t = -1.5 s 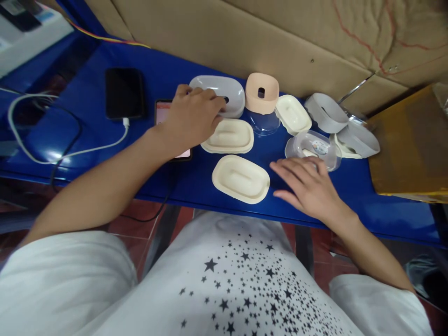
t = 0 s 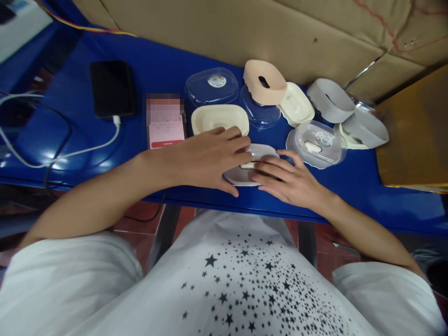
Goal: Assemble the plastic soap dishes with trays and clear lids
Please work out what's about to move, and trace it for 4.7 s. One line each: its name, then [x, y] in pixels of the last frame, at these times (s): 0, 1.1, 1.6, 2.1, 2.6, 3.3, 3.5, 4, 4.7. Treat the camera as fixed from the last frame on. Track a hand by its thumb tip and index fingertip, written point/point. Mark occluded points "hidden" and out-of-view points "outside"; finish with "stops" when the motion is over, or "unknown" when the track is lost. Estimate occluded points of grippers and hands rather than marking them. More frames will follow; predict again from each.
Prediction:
large grey slotted soap tray: [251, 164] [250, 161] [260, 162] [256, 160] [258, 162] [256, 166] [255, 166] [260, 165] [256, 172]
large clear lid: [212, 87] [234, 76] [260, 158] [257, 156] [259, 158] [258, 163] [257, 163] [262, 161] [258, 168]
left hand: [239, 187]/[247, 165] [250, 95]/[234, 67] [230, 179]/[252, 162] [242, 179]/[259, 153] [244, 184]/[259, 147] [245, 189]/[265, 152] [244, 193]/[261, 155] [253, 185]/[263, 149] [246, 194]/[261, 160]
right hand: [262, 184]/[248, 177] [260, 185]/[249, 172] [268, 181]/[277, 146] [267, 181]/[260, 154] [270, 177]/[259, 157] [268, 186]/[260, 164] [267, 184]/[258, 166] [272, 180]/[269, 153] [269, 184]/[260, 158]

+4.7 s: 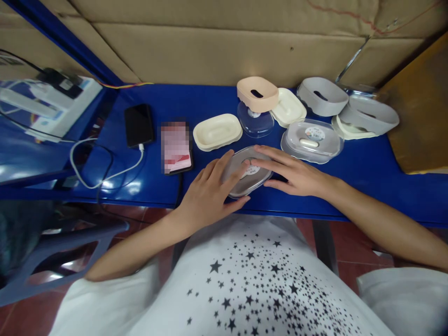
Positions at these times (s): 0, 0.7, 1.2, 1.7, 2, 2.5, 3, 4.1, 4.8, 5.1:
large grey slotted soap tray: [246, 173] [232, 150] [216, 120] [208, 119] stops
large clear lid: [247, 169] [232, 145] [215, 114] [207, 114] stops
peach slotted soap tray: [257, 93] [257, 93] [257, 93] [257, 93] [252, 93] [261, 167] [246, 179] [242, 182] [245, 110] [239, 101]
cream soap dish base: [218, 132] [218, 132] [218, 132] [210, 90] [204, 84] [244, 189] [245, 180] hidden hidden hidden
small clear lid: [255, 120] [255, 120] [254, 118] [272, 139] [273, 141] [273, 141] [273, 141] [243, 179] [246, 103] [239, 95]
cream soap dish base: [288, 108] [288, 108] [288, 108] [288, 108] [288, 108] [288, 108] [288, 108] [288, 108] [273, 101] [283, 104]
left hand: [245, 195]/[251, 161] [223, 165]/[231, 139] [199, 120]/[214, 102] [193, 97]/[197, 91] [197, 95]/[195, 84] [233, 206]/[231, 170] [237, 205]/[239, 172] [235, 205]/[220, 157] [232, 202]/[236, 173] [232, 201]/[238, 177]
right hand: [265, 184]/[249, 160] [264, 178]/[253, 151] [252, 158]/[250, 130] [270, 136]/[266, 129] [253, 111]/[252, 105] [280, 191]/[267, 181] [279, 195]/[252, 195] [262, 197]/[241, 183] [262, 111]/[267, 87] [276, 132]/[280, 113]

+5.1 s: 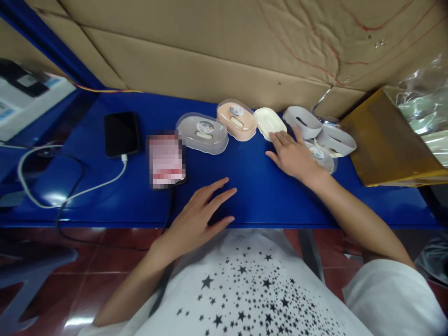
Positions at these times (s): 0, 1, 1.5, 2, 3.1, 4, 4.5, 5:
small grey slotted soap tray: [302, 122] [278, 152] [249, 168] [248, 173] [254, 185] [248, 175] [258, 167] [273, 119]
cream soap dish base: [270, 124] [247, 169] [248, 170] [247, 173] [256, 186] hidden hidden hidden
small clear lid: hidden [296, 123] [296, 123] [296, 123] [290, 152] [250, 170] [259, 161] [274, 113]
left hand: [230, 215]/[236, 191] [237, 181]/[243, 135] [238, 186]/[245, 149] [236, 188]/[245, 155] [241, 202]/[255, 154] [239, 192]/[250, 158] [240, 190]/[251, 152] [239, 185]/[251, 166]
right hand: [268, 149]/[270, 133] [287, 173]/[278, 158] [266, 186]/[250, 177] [258, 195]/[246, 185] [312, 132]/[294, 131] [256, 196]/[244, 169] [262, 181]/[257, 157] [287, 145]/[292, 119]

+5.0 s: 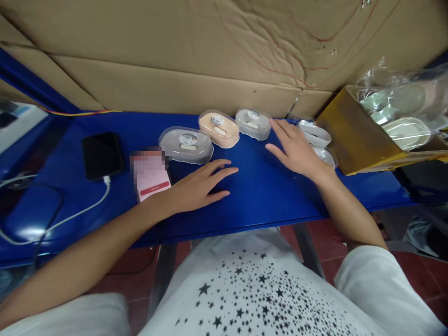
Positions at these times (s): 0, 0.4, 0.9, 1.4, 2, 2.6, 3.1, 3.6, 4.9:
small grey slotted soap tray: [315, 133] [315, 133] [315, 133] [315, 133] [258, 190] [233, 187] [235, 182] [232, 196] [230, 167]
cream soap dish base: [296, 145] [296, 145] [301, 152] [251, 210] [237, 196] [235, 188] [237, 183] hidden hidden
small clear lid: hidden hidden hidden [291, 125] [291, 125] [291, 125] [298, 147] [236, 192] [236, 161]
small grey slotted soap tray: [324, 159] [298, 165] [245, 156] [245, 156] [245, 156] [245, 156] [245, 156] [245, 156] [288, 138]
small clear lid: [323, 154] [299, 160] [245, 150] [245, 150] [245, 150] [245, 150] [245, 150] [245, 150] [289, 133]
cream soap dish base: [297, 166] [299, 165] [244, 156] stops
left hand: [228, 191]/[238, 171] [227, 192]/[239, 177] [231, 197]/[243, 184] [235, 212]/[252, 194] [236, 207]/[242, 172] [229, 202]/[239, 184] [230, 200]/[237, 175] [236, 213]/[242, 163] [226, 184]/[232, 159]
right hand: [268, 147]/[270, 122] [296, 182]/[302, 156] [298, 165]/[298, 152] [280, 175]/[268, 163] [272, 212]/[258, 196] [284, 149]/[277, 136] [291, 159]/[293, 140] [256, 214]/[235, 190] [272, 158]/[265, 141]

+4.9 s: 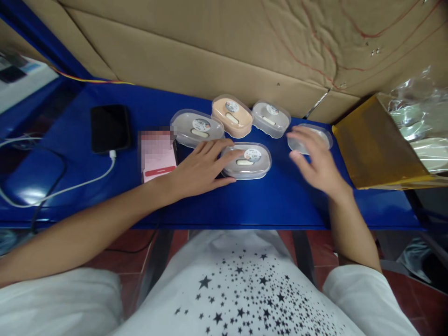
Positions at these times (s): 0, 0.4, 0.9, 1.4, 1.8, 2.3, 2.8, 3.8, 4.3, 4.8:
large grey slotted soap tray: [198, 131] [204, 135] [196, 124] [203, 135] [205, 133] [200, 121] [196, 123] stops
large cream soap dish base: hidden hidden hidden hidden [208, 149] [208, 149] [207, 143] [199, 145] stops
large clear lid: [198, 126] [203, 130] [194, 117] [196, 112] [188, 104] stops
peach slotted soap tray: [232, 118] [232, 118] [232, 115] [238, 125] [237, 118] [259, 121] [258, 132] [249, 141] stops
small clear lid: [232, 112] [232, 112] [233, 108] [242, 106] [233, 110] stops
small grey slotted soap tray: [247, 161] [272, 154] [287, 166] stops
small clear lid: [249, 156] [273, 150] [289, 161] stops
left hand: [235, 178]/[244, 154] [204, 149]/[213, 133] [203, 128]/[203, 114] [208, 133]/[205, 124] [212, 144]/[215, 136] [202, 132]/[208, 123] [223, 158]/[230, 147] [227, 173]/[238, 166] stops
right hand: [287, 159]/[282, 139] [275, 167]/[272, 157] [232, 123]/[229, 104] [251, 115]/[244, 107] [234, 134]/[233, 128] [259, 119]/[250, 112] [257, 118]/[247, 115] unknown

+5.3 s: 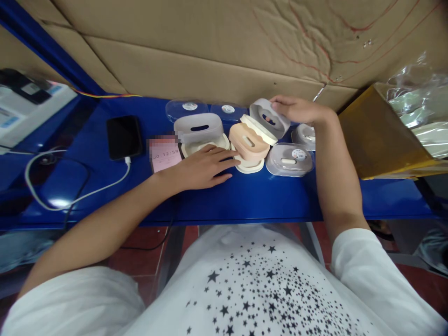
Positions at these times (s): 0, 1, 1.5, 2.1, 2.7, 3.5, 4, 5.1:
peach slotted soap tray: [249, 143] [249, 143] [249, 143] [249, 143] [249, 143] [249, 143] [249, 143] [255, 172]
small grey slotted soap tray: [270, 119] [288, 116] stops
small grey slotted soap tray: [288, 161] [288, 161] [288, 161] [288, 161] [288, 161] [296, 145] [315, 124] [309, 121]
small clear lid: [290, 157] [290, 157] [290, 157] [290, 157] [301, 149] [295, 150] stops
small grey slotted soap tray: [304, 137] [316, 138] [317, 133] [318, 127] [326, 133] stops
small clear lid: [306, 133] [321, 132] [325, 125] [325, 125] [325, 125] [325, 125] hidden hidden
left hand: [230, 174]/[240, 165] [231, 171]/[241, 160] [231, 172]/[240, 160] [230, 172]/[240, 161] [230, 172]/[241, 161] [230, 172]/[241, 160] [230, 171]/[242, 159] [239, 186]/[257, 167]
right hand: [271, 106]/[264, 111] [317, 143]/[314, 127] unknown

